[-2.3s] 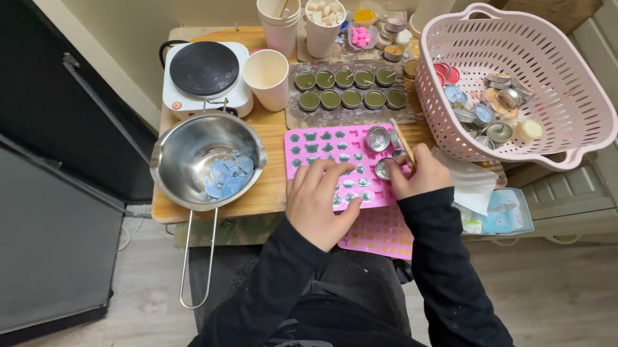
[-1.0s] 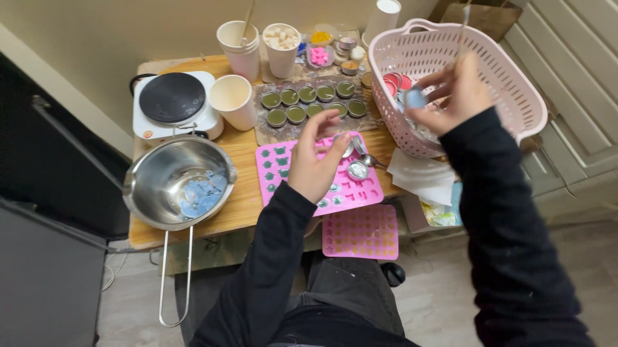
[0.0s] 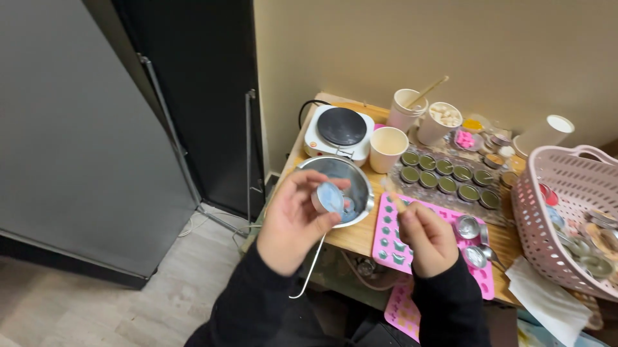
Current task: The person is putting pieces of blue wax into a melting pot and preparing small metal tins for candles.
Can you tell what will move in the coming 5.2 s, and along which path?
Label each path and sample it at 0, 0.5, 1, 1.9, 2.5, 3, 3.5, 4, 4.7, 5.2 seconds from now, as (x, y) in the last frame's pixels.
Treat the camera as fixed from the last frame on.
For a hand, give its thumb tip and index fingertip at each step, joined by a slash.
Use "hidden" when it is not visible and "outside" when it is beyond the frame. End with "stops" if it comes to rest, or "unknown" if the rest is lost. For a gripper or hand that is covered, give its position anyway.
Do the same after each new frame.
wooden craft stick: (397, 200) (351, 213) (349, 221) (341, 214) (341, 216) (336, 212) (337, 214) (340, 217) (340, 212) (349, 199)
round blue wax piece: (330, 198) (328, 201) (333, 205) (332, 200) (330, 203) (328, 202) (329, 201) (331, 207) (332, 199) (340, 188)
left hand: (335, 215)/(324, 178) (342, 219)/(339, 187) (346, 216)/(343, 202) (342, 213)/(340, 199) (341, 215)/(341, 204) (341, 214)/(337, 201) (341, 214)/(338, 202) (343, 220)/(340, 209) (345, 210)/(342, 200) (347, 204)/(341, 187)
right hand: (410, 216)/(403, 230) (367, 225)/(364, 219) (361, 232)/(359, 230) (345, 224)/(348, 223) (348, 227)/(350, 225) (343, 223)/(346, 221) (344, 224)/(348, 220) (349, 229)/(351, 224) (347, 223)/(351, 218) (354, 210)/(354, 205)

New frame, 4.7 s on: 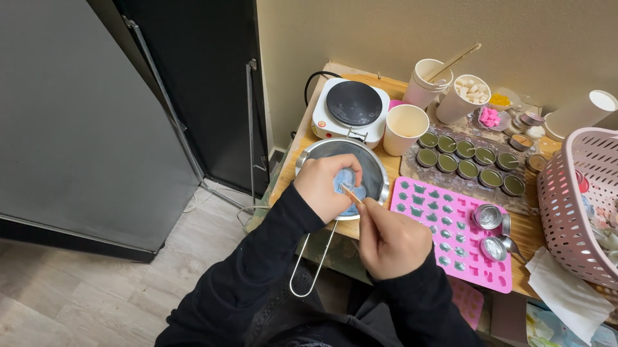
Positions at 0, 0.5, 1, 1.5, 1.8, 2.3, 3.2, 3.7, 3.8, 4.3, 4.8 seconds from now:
wooden craft stick: (353, 197) (363, 182) (367, 191) (358, 193) (369, 187) (356, 188) (363, 194) (356, 192) (354, 194) (352, 200) (357, 193)
small metal tealight tin: (344, 180) (347, 171) (325, 180) (331, 187) (331, 185) (341, 188) (344, 190) (344, 194) stops
round blue wax piece: (344, 180) (353, 169) (356, 182) (343, 185) hidden hidden hidden hidden hidden hidden hidden
left hand: (358, 193)/(355, 182) (360, 186)/(354, 168) (345, 196)/(340, 169) (341, 198)/(348, 172) (347, 199)/(347, 174) (356, 206)/(357, 195) (353, 201)/(354, 184) (353, 199)/(359, 182) (352, 199)/(360, 184) stops
right hand: (360, 208)/(365, 203) (369, 194)/(368, 188) (373, 194)/(375, 193) (371, 200)/(373, 200) (382, 198)/(384, 194) (367, 198)/(371, 192) (379, 206)/(377, 193) (375, 211)/(367, 194) (376, 213)/(366, 196) (375, 216)/(365, 201) (379, 212)/(367, 196)

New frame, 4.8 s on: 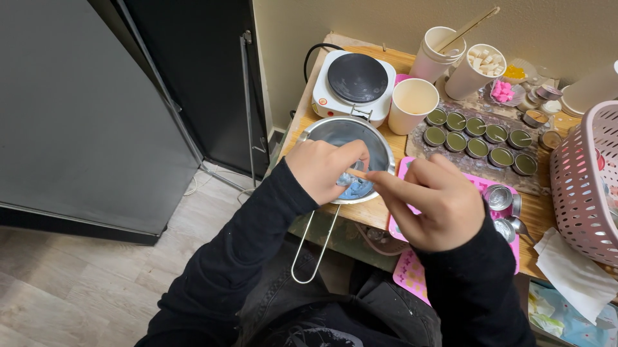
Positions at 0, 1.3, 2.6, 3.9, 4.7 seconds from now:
wooden craft stick: (358, 173) (365, 168) (363, 180) (357, 160) (366, 174)
small metal tealight tin: (348, 174) (349, 173) (351, 171) (341, 159) (337, 155)
left hand: (348, 180)/(360, 162) (351, 178)/(358, 159) (353, 165)/(361, 148) (355, 178)/(356, 157) (352, 177)/(354, 161)
right hand: (381, 193)/(369, 176) (385, 186)/(378, 172) (381, 184)/(370, 192) (373, 186)/(374, 161) (390, 200)/(382, 178)

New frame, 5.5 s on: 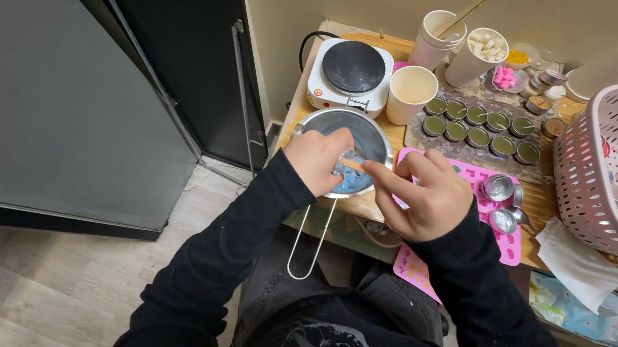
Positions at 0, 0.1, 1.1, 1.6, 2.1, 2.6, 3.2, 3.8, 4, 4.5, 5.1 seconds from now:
wooden craft stick: (353, 165) (352, 166) (360, 160) (356, 155) (357, 160) (353, 162) (357, 159) (365, 161) (363, 155) (350, 166) (365, 157)
small metal tealight tin: (346, 157) (346, 157) (346, 153) (346, 151) (340, 147) (344, 148) (343, 148) stops
left hand: (340, 170)/(346, 144) (338, 167)/(347, 143) (341, 157)/(339, 145) (333, 163)/(341, 142) (330, 154)/(341, 135) (336, 156)/(347, 137) (336, 153)/(349, 136) (339, 155)/(348, 133) (340, 154)/(347, 132) (337, 153)/(348, 130) (343, 152)/(348, 127)
right hand: (383, 183)/(371, 161) (379, 182)/(367, 162) (371, 179)/(366, 166) (374, 165)/(367, 155) (381, 175)/(371, 166) (371, 175)/(364, 161) (384, 174)/(373, 160) (384, 173)/(378, 164) (381, 169)/(377, 158) (364, 180)/(362, 168) (382, 171)/(378, 161)

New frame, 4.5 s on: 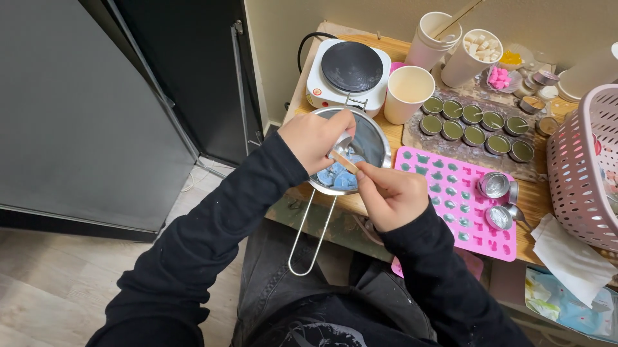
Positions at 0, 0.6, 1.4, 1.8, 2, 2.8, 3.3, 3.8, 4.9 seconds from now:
wooden craft stick: (348, 164) (362, 155) (363, 161) (355, 152) (332, 161) (345, 168) (328, 156) (343, 162) hidden
small metal tealight tin: (341, 144) (338, 142) (337, 141) (295, 146) (278, 156) (277, 173) (277, 176) (279, 176) (324, 172)
left hand: (335, 152)/(346, 129) (341, 150)/(346, 125) (348, 153)/(347, 126) (319, 160)/(308, 136) (307, 170)/(295, 146) (303, 184)/(291, 163) (303, 187)/(290, 166) (303, 184)/(289, 165) (327, 191)/(316, 161)
right hand: (361, 178)/(359, 166) (379, 168)/(374, 159) (383, 171)/(369, 174) (375, 164)/(367, 154) (355, 172)/(341, 160) (371, 182)/(357, 167) (346, 165)/(343, 161) (365, 174)/(354, 164) (344, 158)/(341, 153)

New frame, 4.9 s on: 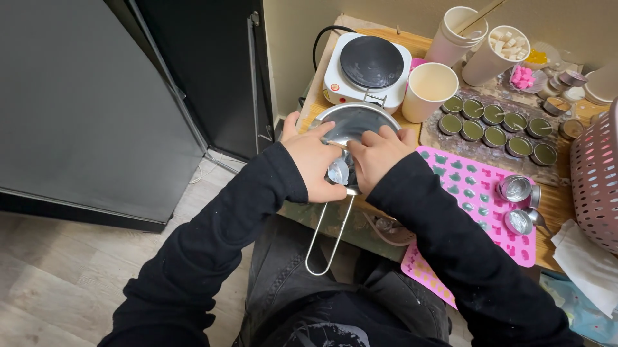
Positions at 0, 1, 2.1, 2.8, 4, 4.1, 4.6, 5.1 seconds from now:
wooden craft stick: hidden (400, 157) (586, 254) hidden outside outside outside outside
small metal tealight tin: (337, 171) (375, 221) (531, 220) (543, 215) (540, 222) stops
tealight tin with blue wax: hidden hidden outside outside outside (617, 164) (614, 162) outside
left hand: (340, 190)/(328, 159) (390, 242)/(394, 204) (532, 241)/(532, 194) (548, 244)/(547, 194) (548, 238)/(547, 191) (547, 237)/(544, 190) (534, 239)/(535, 190) (539, 241)/(541, 190)
right hand: (357, 157)/(355, 152) (423, 177)/(417, 169) (589, 276)/(567, 283) outside (587, 168)/outside (588, 170)/outside (586, 170)/outside outside

